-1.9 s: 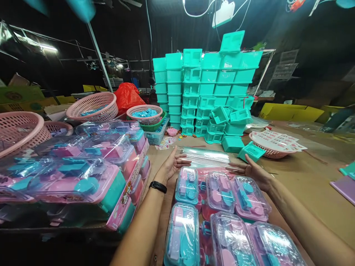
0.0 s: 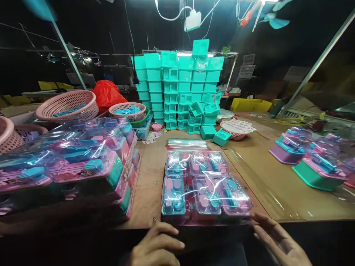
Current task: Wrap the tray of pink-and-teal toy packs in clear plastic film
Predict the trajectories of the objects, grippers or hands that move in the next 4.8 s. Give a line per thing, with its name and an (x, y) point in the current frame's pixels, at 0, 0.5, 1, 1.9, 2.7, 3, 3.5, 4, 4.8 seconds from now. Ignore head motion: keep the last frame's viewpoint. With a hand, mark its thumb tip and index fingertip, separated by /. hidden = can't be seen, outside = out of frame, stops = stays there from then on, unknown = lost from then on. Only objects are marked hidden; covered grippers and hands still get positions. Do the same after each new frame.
clear plastic film sheet: hidden (203, 193) (210, 192) (207, 188) (203, 188) (201, 187) stops

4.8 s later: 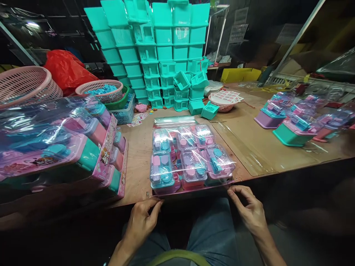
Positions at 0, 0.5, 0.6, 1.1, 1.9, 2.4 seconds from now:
clear plastic film sheet: (190, 161) (199, 161) (195, 157) (193, 159) (189, 154) (189, 148)
tray of pink-and-teal toy packs: (190, 159) (190, 159) (190, 159) (190, 159) (189, 154) (189, 151)
left hand: (161, 200)/(162, 213) (161, 199)/(163, 213) (161, 199)/(163, 211) (160, 199)/(161, 211) (166, 189)/(142, 174) (153, 187)/(150, 166)
right hand: (229, 191)/(229, 193) (230, 193)/(231, 189) (229, 191)/(230, 189) (228, 189)/(228, 190) (194, 185)/(222, 171) (237, 157)/(237, 150)

